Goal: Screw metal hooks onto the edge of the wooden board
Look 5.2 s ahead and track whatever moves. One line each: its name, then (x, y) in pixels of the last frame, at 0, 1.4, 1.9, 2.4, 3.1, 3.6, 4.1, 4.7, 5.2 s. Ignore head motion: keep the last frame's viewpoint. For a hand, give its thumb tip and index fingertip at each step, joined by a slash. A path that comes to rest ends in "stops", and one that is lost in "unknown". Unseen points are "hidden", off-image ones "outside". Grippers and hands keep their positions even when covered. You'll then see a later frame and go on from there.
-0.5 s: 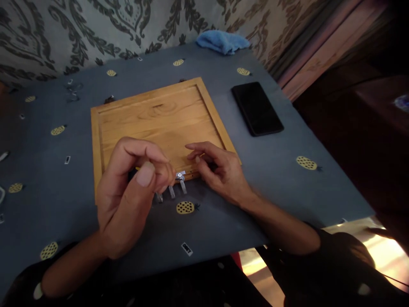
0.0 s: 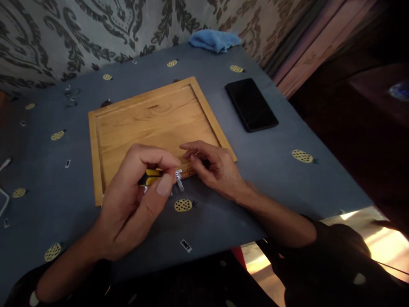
yellow and black screwdriver: (152, 177) (161, 181) (141, 172) (156, 185) (170, 179) (177, 164) (171, 154) (165, 160) (148, 156)
left hand: (167, 176)/(180, 167) (172, 183)/(178, 174) (148, 172)/(151, 163) (169, 185)/(176, 175) (174, 187)/(191, 180) (187, 172)/(180, 172) (181, 160)/(180, 156) (182, 167)/(171, 163) (158, 158)/(155, 150)
right hand: (194, 157)/(178, 149) (192, 158)/(177, 151) (192, 159)/(177, 151) (192, 159)/(177, 152) (193, 158)/(177, 154) (192, 159)/(177, 155) stops

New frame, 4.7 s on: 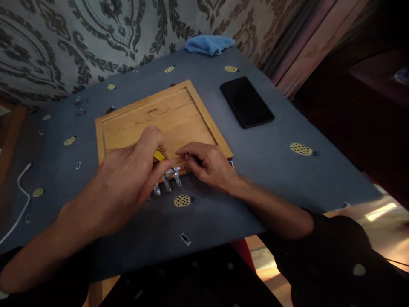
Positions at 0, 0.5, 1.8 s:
yellow and black screwdriver: (158, 155) (142, 151) (164, 153)
left hand: (173, 160)/(164, 158) (150, 152)/(148, 146) (174, 161)/(173, 157)

